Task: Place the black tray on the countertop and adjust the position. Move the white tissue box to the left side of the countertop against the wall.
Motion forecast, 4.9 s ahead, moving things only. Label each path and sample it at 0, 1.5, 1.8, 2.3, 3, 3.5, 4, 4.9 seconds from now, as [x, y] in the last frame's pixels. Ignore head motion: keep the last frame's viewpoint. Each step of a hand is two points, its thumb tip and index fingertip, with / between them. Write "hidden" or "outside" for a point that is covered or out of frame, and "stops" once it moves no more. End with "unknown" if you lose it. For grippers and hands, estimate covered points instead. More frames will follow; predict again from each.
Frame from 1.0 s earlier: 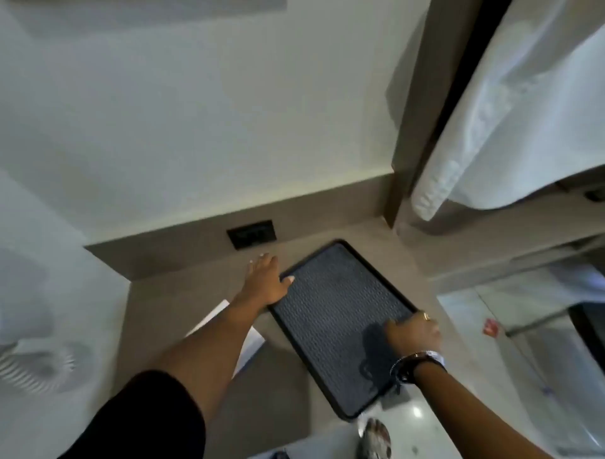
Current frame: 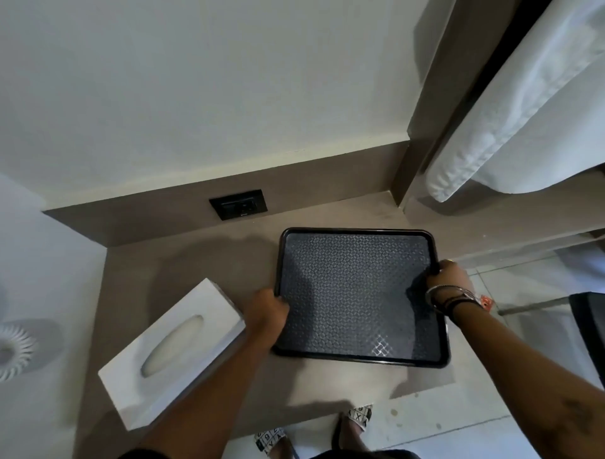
black rectangular tray: [359, 295] [345, 298] [344, 291] [333, 256] stops
white tissue box: [173, 350] [173, 350] [173, 350] [173, 350] [173, 350] [173, 350] [147, 357] [104, 291]
left hand: [280, 300]/[276, 305] [334, 386]/[315, 347] [333, 379]/[312, 344] [323, 332]/[303, 303] [308, 326]/[282, 287] [221, 358]/[174, 299] [205, 362]/[169, 302] [157, 276]/[89, 278]
right hand: [429, 276]/[430, 278] [369, 374]/[379, 335] [361, 364]/[371, 325] [347, 315]/[359, 284] [333, 334]/[343, 296] [307, 352]/[343, 324] [307, 346]/[344, 323] [310, 346]/[345, 321]

